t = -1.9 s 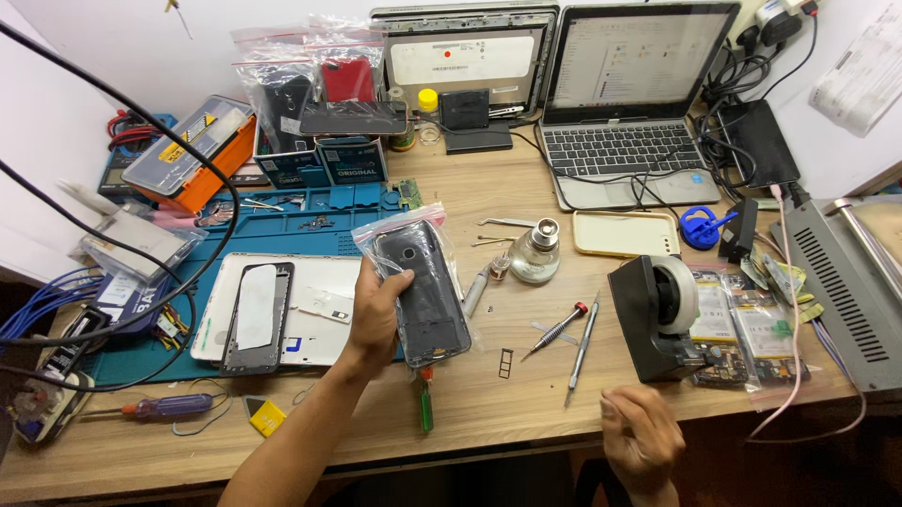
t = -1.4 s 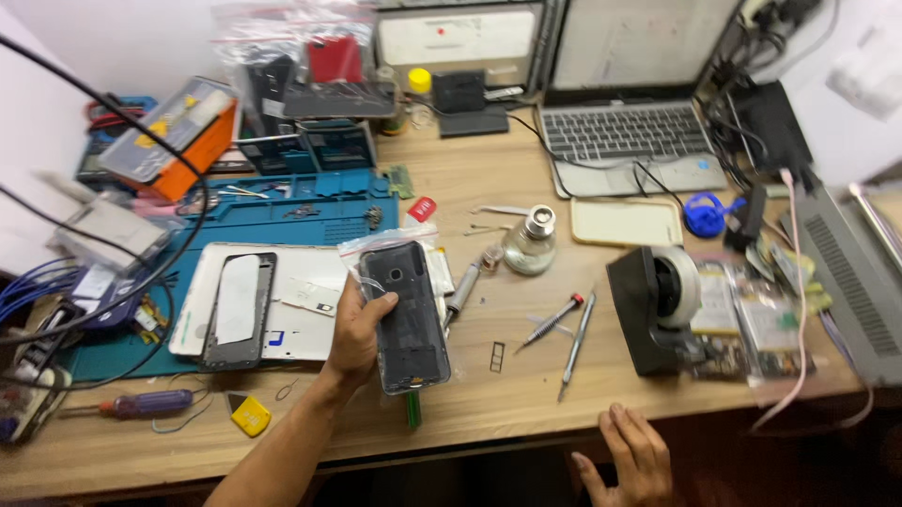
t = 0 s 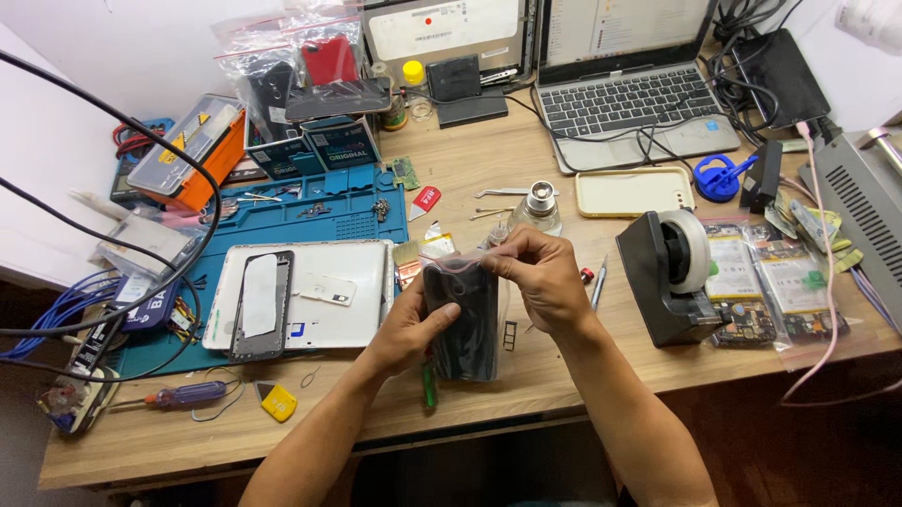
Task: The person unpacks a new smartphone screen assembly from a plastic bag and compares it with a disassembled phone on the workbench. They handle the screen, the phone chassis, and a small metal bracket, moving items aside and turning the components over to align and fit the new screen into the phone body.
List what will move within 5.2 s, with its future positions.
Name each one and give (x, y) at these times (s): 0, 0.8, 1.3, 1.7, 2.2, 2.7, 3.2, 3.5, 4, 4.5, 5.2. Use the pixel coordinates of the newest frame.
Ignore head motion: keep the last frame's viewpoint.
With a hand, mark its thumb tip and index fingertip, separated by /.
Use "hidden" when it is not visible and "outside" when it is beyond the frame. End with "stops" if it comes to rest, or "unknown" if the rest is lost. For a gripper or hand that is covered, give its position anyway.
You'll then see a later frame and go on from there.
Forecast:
clear plastic zip bag: (462, 315) (463, 322) (460, 323) (461, 326) (465, 331) (482, 311) (466, 304) (459, 308) (450, 307) (444, 313) (441, 327)
black phone back cover: (462, 321) (464, 330) (461, 331) (461, 333) (464, 335) hidden hidden hidden (455, 325) (446, 334) (469, 291)
phone screen assembly with circuit board: hidden hidden hidden hidden hidden (480, 316) (465, 312) (457, 312) (447, 303) (437, 309) (438, 334)
flat phone battery: hidden hidden hidden hidden hidden hidden hidden hidden (421, 323) (416, 324) (410, 353)
left hand: (453, 308)/(460, 279) (453, 294)/(451, 253) (446, 284)/(448, 278) (443, 287)/(447, 284) (447, 291)/(436, 244) (432, 304)/(470, 325) (450, 338)/(486, 316) (445, 374)/(476, 311) (440, 376)/(443, 292) (437, 377)/(441, 296) (415, 328)/(480, 349)
right hand: (482, 263)/(493, 258) (481, 270)/(495, 271) (477, 278)/(469, 249) (485, 282)/(474, 268) (489, 274)/(481, 276) (536, 247)/(524, 251) (534, 249)/(522, 255) (528, 255)/(509, 265) (499, 294)/(485, 284) (500, 310)/(468, 290) (501, 269)/(487, 269)

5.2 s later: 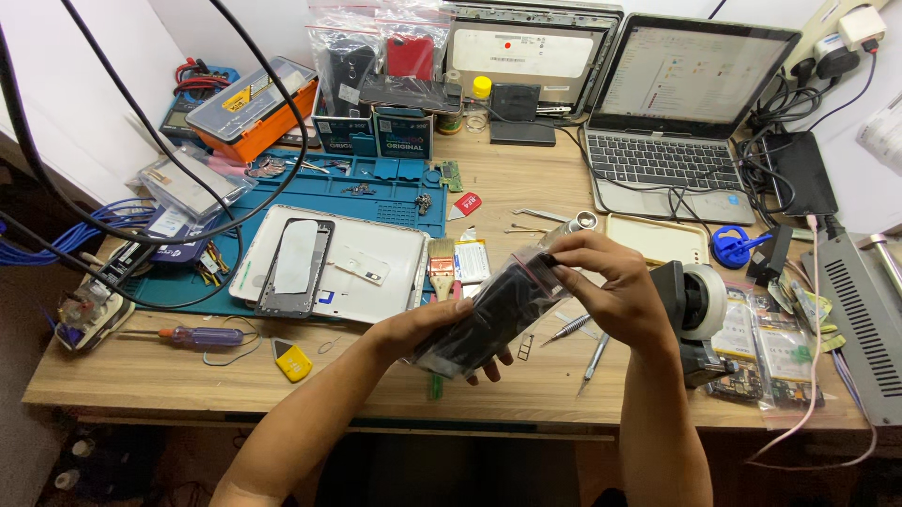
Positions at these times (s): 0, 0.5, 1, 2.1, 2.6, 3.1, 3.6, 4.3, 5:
clear plastic zip bag: (486, 315) (478, 320) (472, 324) (441, 284) (438, 277) (437, 277) (435, 276) (435, 276) (461, 249)
black phone back cover: (519, 289) (549, 273) (560, 263) (626, 265) (538, 327) (525, 322) (530, 328) stops
phone screen assembly with circuit board: (482, 321) (475, 323) (466, 330) (435, 293) (435, 285) (435, 286) (434, 284) (435, 284) (460, 258)
flat phone battery: (454, 333) (446, 352) (443, 356) (415, 326) (418, 321) (418, 322) (419, 321) (420, 319) (446, 290)
black SIM card tray: (524, 346) (524, 346) (524, 346) (524, 346) hidden hidden hidden (534, 379) (387, 312)
left hand: (468, 310)/(514, 344) (455, 299)/(513, 347) (451, 295)/(513, 353) (401, 263)/(477, 317) (399, 257)/(480, 296) (403, 261)/(482, 291) (405, 261)/(482, 290) (405, 260)/(483, 286) (363, 254)/(349, 272)
right hand: (556, 275)/(544, 272) (607, 233)/(600, 238) (632, 225)/(623, 230) (695, 268)/(693, 272) (581, 304)/(581, 299) (568, 330)/(580, 291) (538, 381)/(536, 375) (518, 419)/(531, 395) (324, 298)/(313, 300)

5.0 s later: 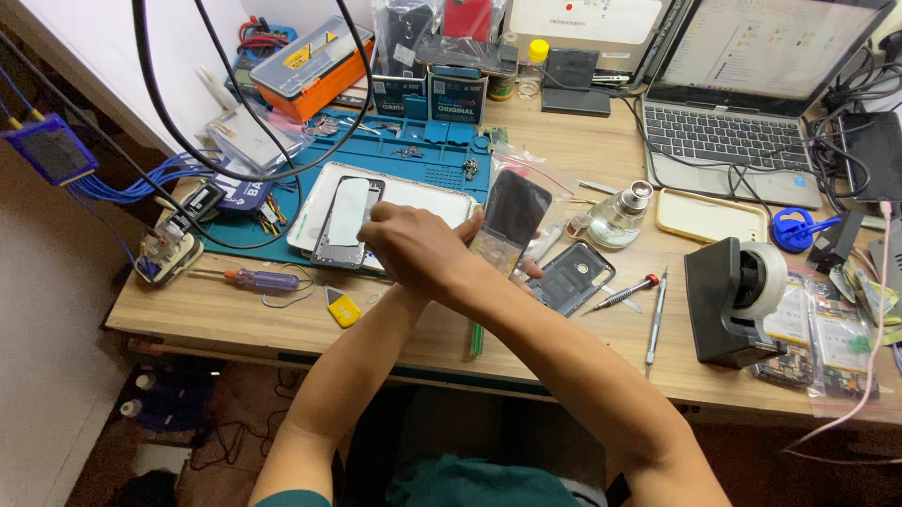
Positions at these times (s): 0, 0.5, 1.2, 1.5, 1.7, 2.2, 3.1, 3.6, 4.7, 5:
clear plastic zip bag: (510, 217) (532, 186) (523, 268) (523, 281) (520, 285) (518, 289) (523, 279) (505, 266) (493, 242) (492, 240)
phone screen assembly with circuit board: (509, 225) (493, 254) (581, 266) (601, 281) (598, 286) (605, 291) (673, 247) (724, 238) (758, 316) (733, 338)
flat phone battery: (493, 256) (480, 283) (492, 297) (492, 306) (489, 308) (493, 311) (484, 299) (475, 291) (466, 274) (466, 274)
black SIM card tray: (426, 270) (346, 229) stops
left hand: (415, 216)/(400, 233) (476, 218)/(516, 235) (501, 251)/(547, 294) (508, 252)/(551, 308) (507, 252)/(550, 313) (504, 252)/(554, 313) (491, 243)/(550, 305) (469, 233)/(538, 292) (440, 218)/(528, 258) (440, 218)/(528, 257)
right hand: (379, 254)/(369, 254) (434, 191)/(421, 179) (596, 254)/(600, 250) (602, 261)/(587, 265) (588, 270)/(578, 249) (562, 281)/(559, 286) (665, 239)/(652, 251) (708, 248)/(695, 256) (625, 337)/(630, 328) (619, 355)/(613, 350)

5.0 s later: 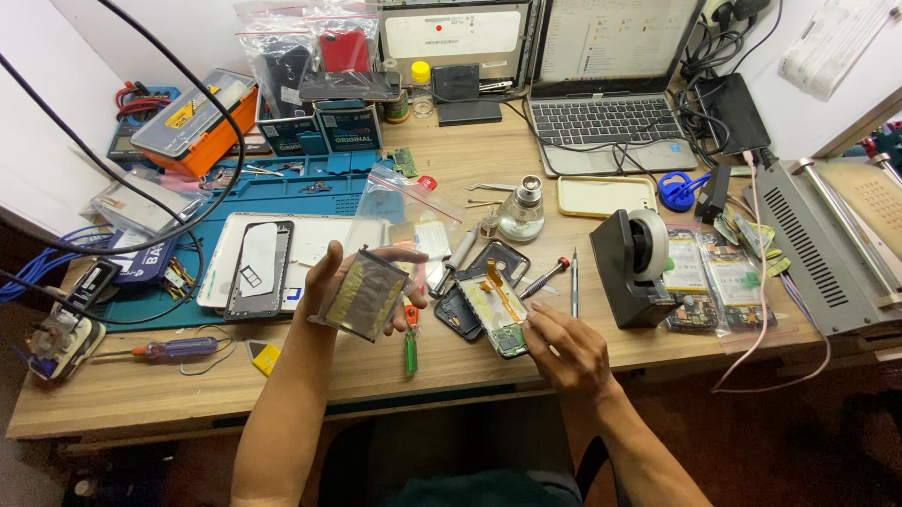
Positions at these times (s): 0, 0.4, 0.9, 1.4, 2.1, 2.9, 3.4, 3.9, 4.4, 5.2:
clear plastic zip bag: (383, 258) (382, 257) (384, 255) (385, 255) (385, 255) (418, 288) (423, 322) (424, 329) (459, 277) (458, 300)
phone screen assembly with circuit board: (496, 308) (496, 309) (496, 302) (490, 297) (477, 306) stops
flat phone battery: (364, 296) (364, 295) (367, 292) (368, 292) (370, 293) (389, 315) (395, 339) (401, 340) (437, 281) (442, 287)
left hand: (322, 248)/(425, 266) (324, 249)/(426, 264) (327, 249)/(427, 263) (328, 248)/(428, 262) (333, 248)/(431, 261) (381, 278)/(455, 304) (397, 308)/(462, 324) (425, 312)/(467, 317) (398, 289)/(445, 271) (404, 270)/(441, 244)
right hand: (526, 340)/(521, 336) (529, 339)/(521, 335) (533, 331)/(521, 327) (515, 341)/(510, 328) (520, 328)/(520, 291) (481, 292)/(484, 253) (483, 318)/(456, 318) (434, 346)/(435, 324) (469, 283)/(478, 272) (476, 309)/(473, 307)

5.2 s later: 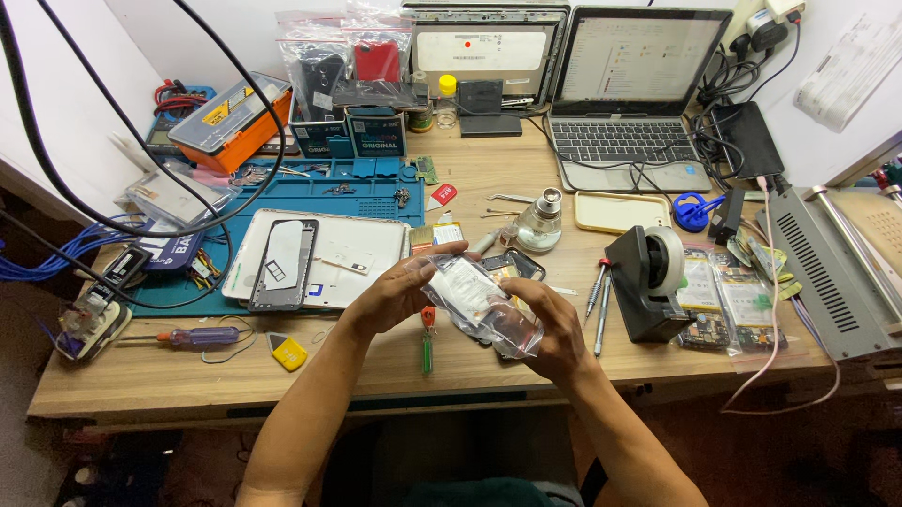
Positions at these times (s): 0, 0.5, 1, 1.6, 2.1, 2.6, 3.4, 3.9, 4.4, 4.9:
clear plastic zip bag: (482, 304) (504, 276) (525, 267) (500, 259) (473, 233) (442, 206) (447, 211) (493, 254) (506, 280) (500, 278)
flat phone battery: (467, 290) (494, 272) (519, 261) (519, 263) (541, 259) (596, 259) (576, 269) stops
black SIM card tray: hidden hidden (463, 271) (442, 260) (410, 242) (387, 230) (394, 231) (429, 253) (461, 273) (471, 283)
left hand: (432, 272)/(466, 250) (433, 279)/(468, 259) (456, 291)/(462, 283) (445, 273)/(443, 268) (412, 248)/(406, 248) (390, 237)/(385, 238) (397, 237)/(394, 237) (428, 262)/(423, 259) (458, 279)/(457, 275) (465, 287)/(466, 284)
right hand: (499, 314)/(498, 311) (512, 289)/(520, 286) (539, 271)/(545, 265) (540, 274)/(545, 271) (573, 266)/(569, 266) (624, 278)/(628, 276) (565, 302)/(569, 294) (577, 285)/(572, 269) (525, 307)/(524, 317) (500, 303)/(499, 310)

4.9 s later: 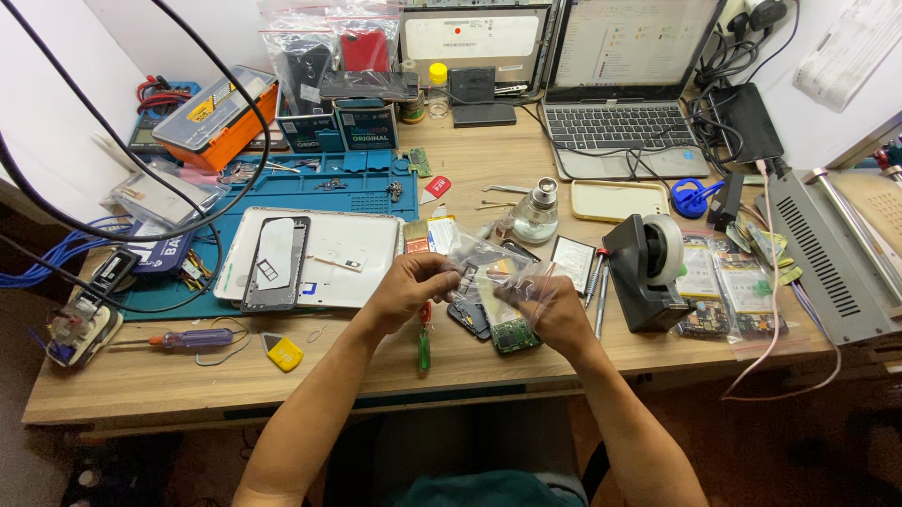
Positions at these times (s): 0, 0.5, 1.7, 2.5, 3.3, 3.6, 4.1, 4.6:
clear plastic zip bag: (496, 273) (497, 281) (492, 277) (474, 241) (484, 265) (491, 261) (530, 241) (535, 245)
black SIM card tray: (467, 279) hidden hidden (554, 318) stops
left hand: (461, 283)/(462, 281) (466, 286)/(465, 286) (447, 268)/(463, 255) (423, 243)/(435, 242) (439, 255)/(448, 253) (439, 258)/(444, 253) (444, 263)/(448, 259) (441, 263)/(442, 263)
right hand: (496, 300)/(495, 306) (481, 300)/(484, 299) (536, 293)/(539, 288) (571, 307)/(571, 296) (547, 284)/(543, 265) (538, 283)/(529, 286) (573, 272)/(564, 273) (591, 262)/(580, 258)

